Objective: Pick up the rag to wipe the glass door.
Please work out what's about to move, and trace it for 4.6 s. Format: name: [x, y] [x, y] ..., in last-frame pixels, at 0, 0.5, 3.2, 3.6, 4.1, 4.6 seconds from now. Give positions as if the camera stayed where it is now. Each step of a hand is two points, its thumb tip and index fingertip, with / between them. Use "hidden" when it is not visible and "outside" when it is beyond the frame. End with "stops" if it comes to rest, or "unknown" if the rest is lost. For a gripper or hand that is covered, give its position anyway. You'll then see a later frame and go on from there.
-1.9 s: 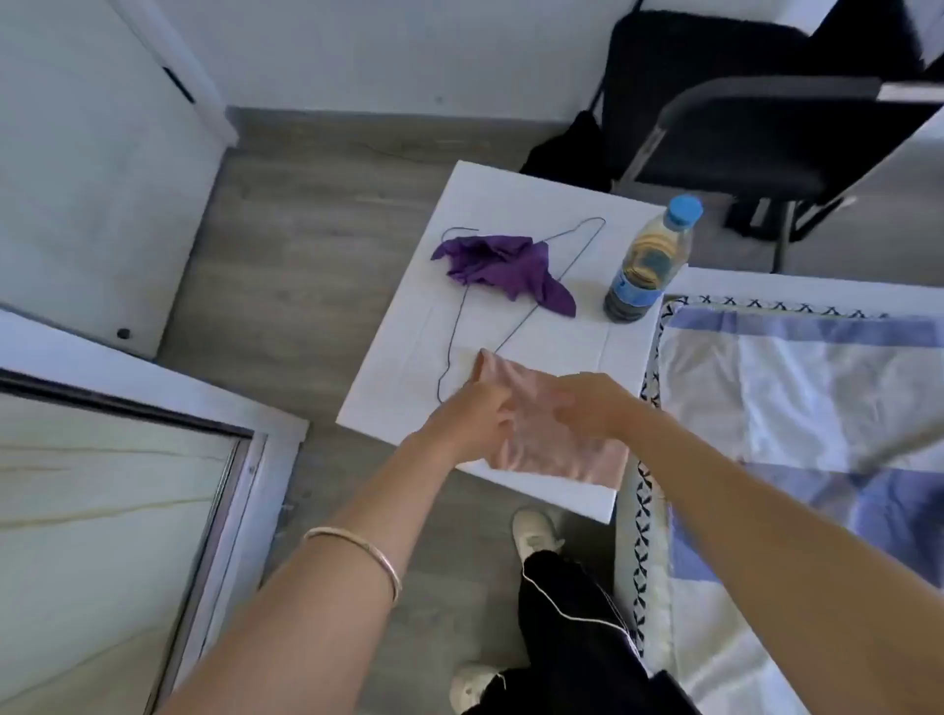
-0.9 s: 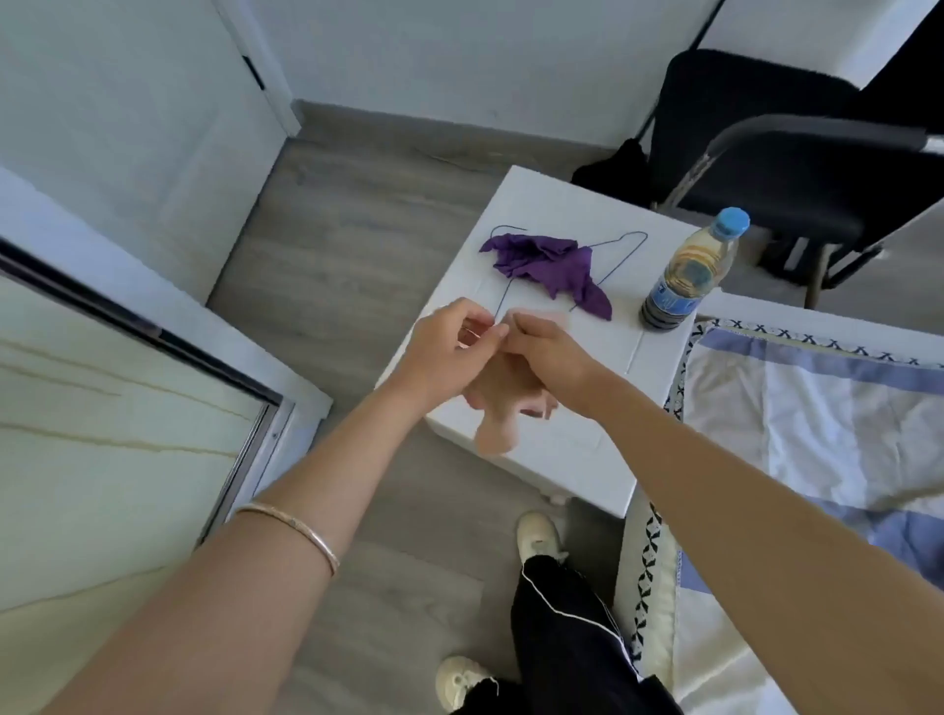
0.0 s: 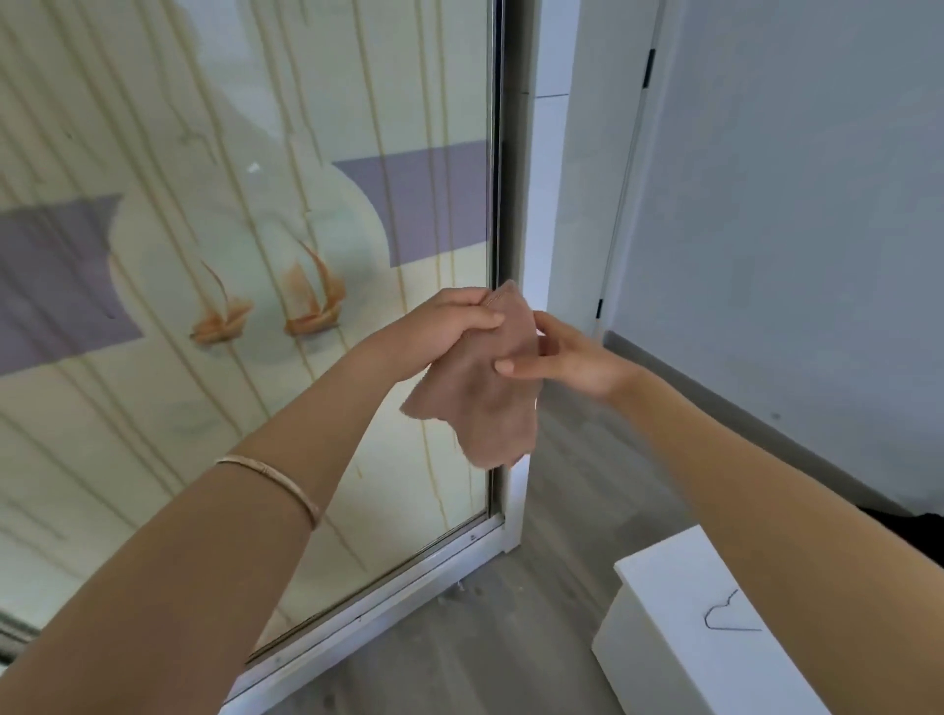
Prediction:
pink cleaning rag: [481, 383] [474, 173] outside outside outside outside
left hand: [498, 318]/[506, 329] [468, 102]/[468, 105] outside outside outside outside
right hand: [497, 366]/[491, 333] [482, 134]/[483, 133] outside outside outside outside

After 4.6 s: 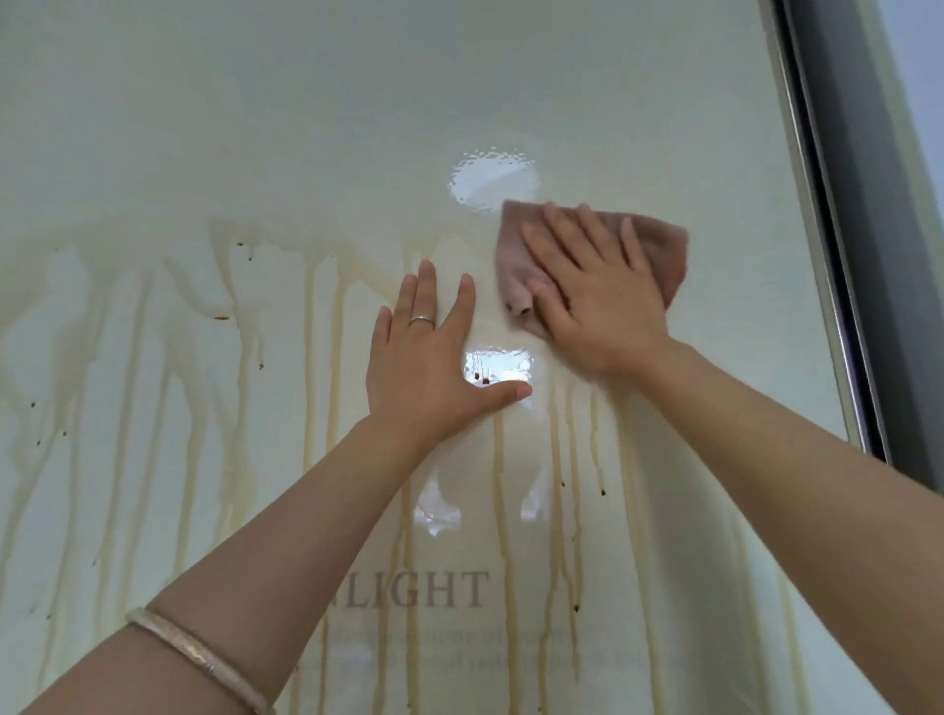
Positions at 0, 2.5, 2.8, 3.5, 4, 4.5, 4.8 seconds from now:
pink cleaning rag: [588, 268] hidden [634, 517] [636, 470] [601, 603] [661, 629] [762, 639]
left hand: [531, 377]/[468, 259] [536, 499]/[460, 341] [531, 534]/[465, 366] [530, 532]/[460, 368] [570, 660]/[464, 452] [520, 645]/[464, 453] [520, 647]/[464, 456]

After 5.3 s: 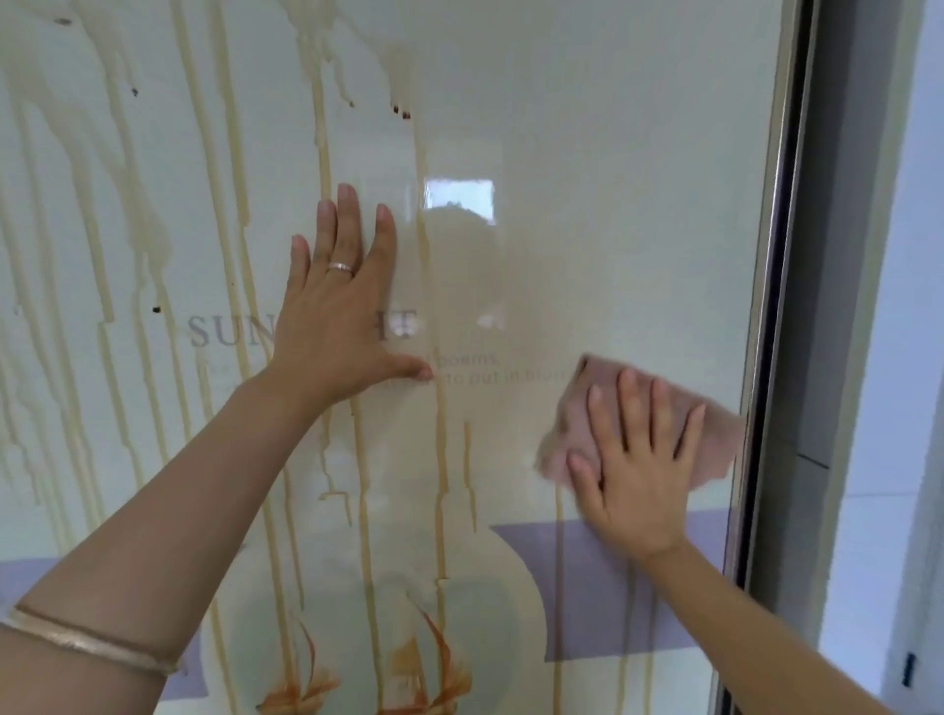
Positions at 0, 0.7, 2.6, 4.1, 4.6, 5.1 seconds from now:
pink cleaning rag: [639, 429] [563, 400] [447, 248] hidden hidden outside
left hand: [441, 367]/[383, 191] [423, 447]/[367, 282] [317, 277]/[223, 86] [315, 275]/[197, 83] [198, 120]/outside [183, 125]/outside
right hand: [572, 436]/[597, 370] [499, 403]/[531, 338] [379, 266]/[387, 190] unknown

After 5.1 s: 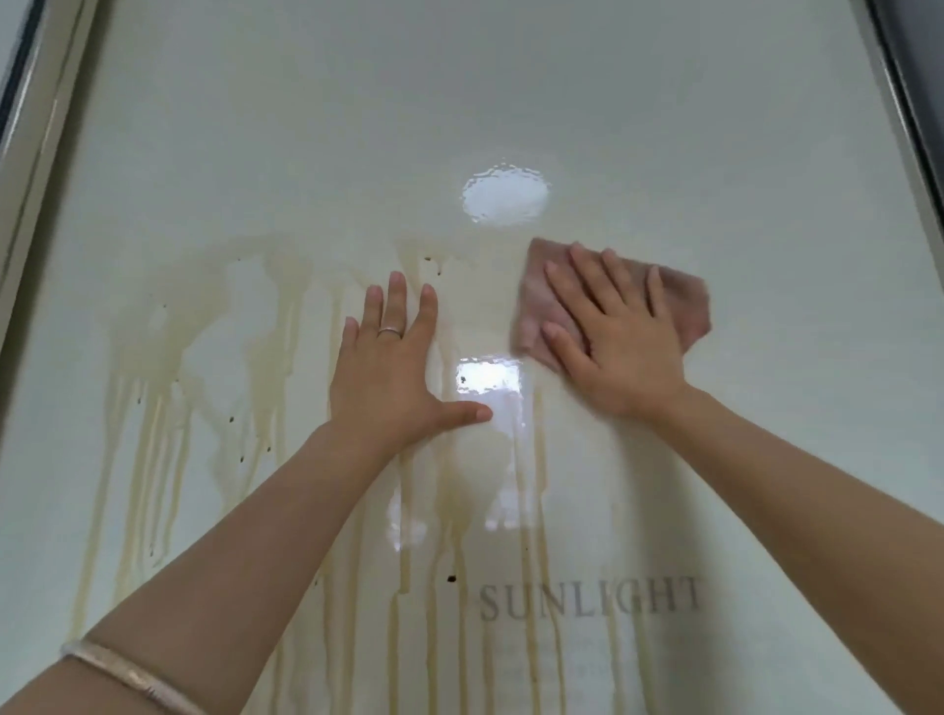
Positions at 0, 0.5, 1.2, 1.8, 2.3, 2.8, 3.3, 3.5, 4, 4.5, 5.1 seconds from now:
pink cleaning rag: [608, 307] [654, 292] [568, 466] [636, 431] [566, 524] [592, 613] outside [591, 575] [622, 636] [649, 674] outside
left hand: [493, 406]/[427, 271] [491, 401]/[423, 272] [502, 558]/[449, 385] [484, 577]/[445, 398] [486, 570]/[446, 397] [485, 576]/[445, 399] outside/[401, 542] outside/[402, 540] outside/[404, 538] outside/[400, 541] outside/[416, 671]
right hand: [545, 327]/[562, 266] [596, 289]/[614, 228] [503, 497]/[494, 424] [568, 435]/[591, 374] [505, 541]/[489, 484] [518, 635]/[513, 553] outside/[493, 663] [510, 588]/[518, 511] [536, 656]/[546, 568] [562, 699]/[566, 608] outside

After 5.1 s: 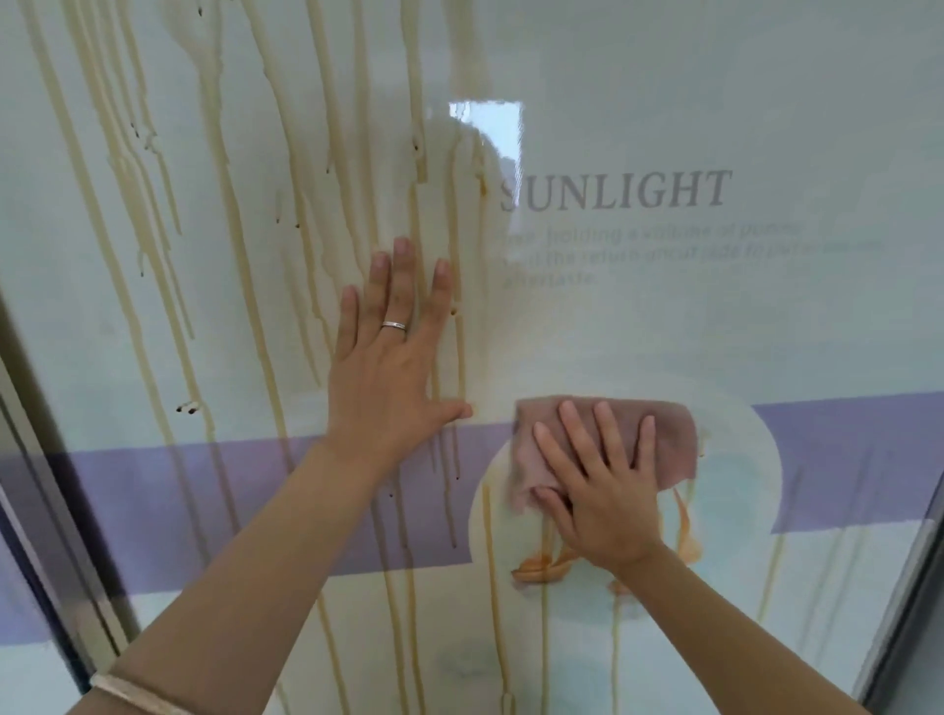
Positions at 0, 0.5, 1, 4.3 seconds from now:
pink cleaning rag: [602, 450] [689, 416] [708, 399] hidden
left hand: [471, 410]/[440, 251] [481, 409]/[443, 250] [483, 410]/[440, 248] outside
right hand: [537, 471]/[538, 410] [623, 414]/[668, 354] [647, 379]/[706, 333] unknown

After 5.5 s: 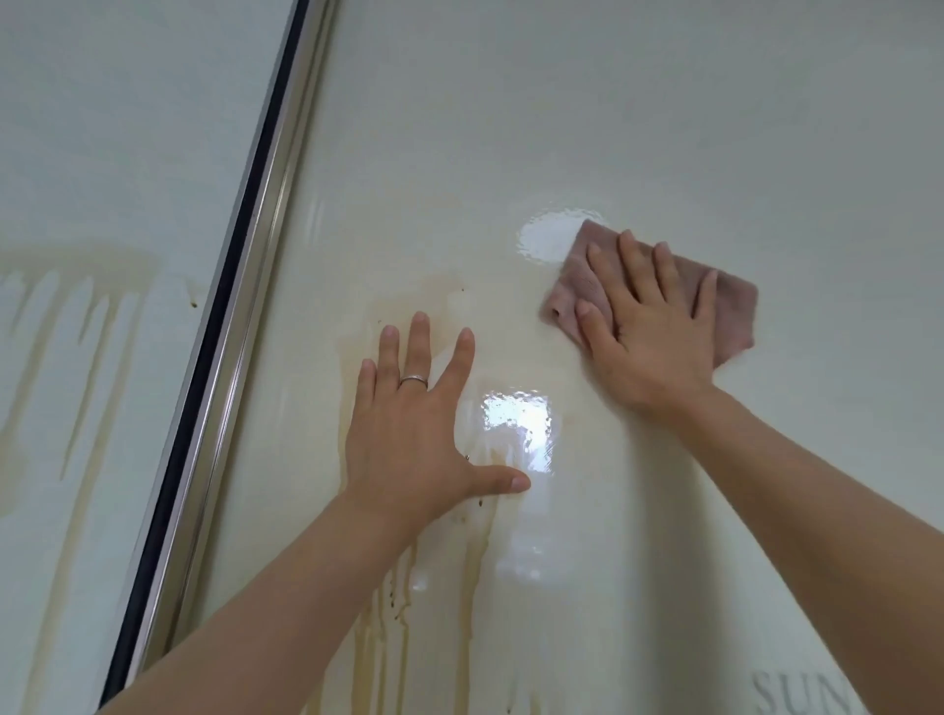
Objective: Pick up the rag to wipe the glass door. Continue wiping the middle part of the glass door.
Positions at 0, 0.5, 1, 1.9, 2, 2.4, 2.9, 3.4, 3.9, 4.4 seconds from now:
pink cleaning rag: [651, 299] [555, 423] [521, 490] [653, 417] [647, 420] [634, 478] [566, 541] [585, 472] [538, 345] [437, 359]
left hand: [531, 468]/[466, 310] [489, 539]/[397, 355] [481, 574]/[405, 393] [478, 578]/[407, 391] [479, 577]/[408, 394] [478, 578]/[408, 396] [473, 567]/[404, 393] [477, 571]/[408, 382] [406, 534]/[319, 352] [411, 528]/[326, 353]
right hand: [592, 298]/[598, 235] [480, 444]/[482, 371] [448, 533]/[434, 450] [579, 431]/[586, 359] [571, 419]/[587, 354] [560, 489]/[574, 413] [487, 577]/[474, 493] [502, 497]/[505, 420] [463, 358]/[478, 359] [366, 381]/[368, 319]

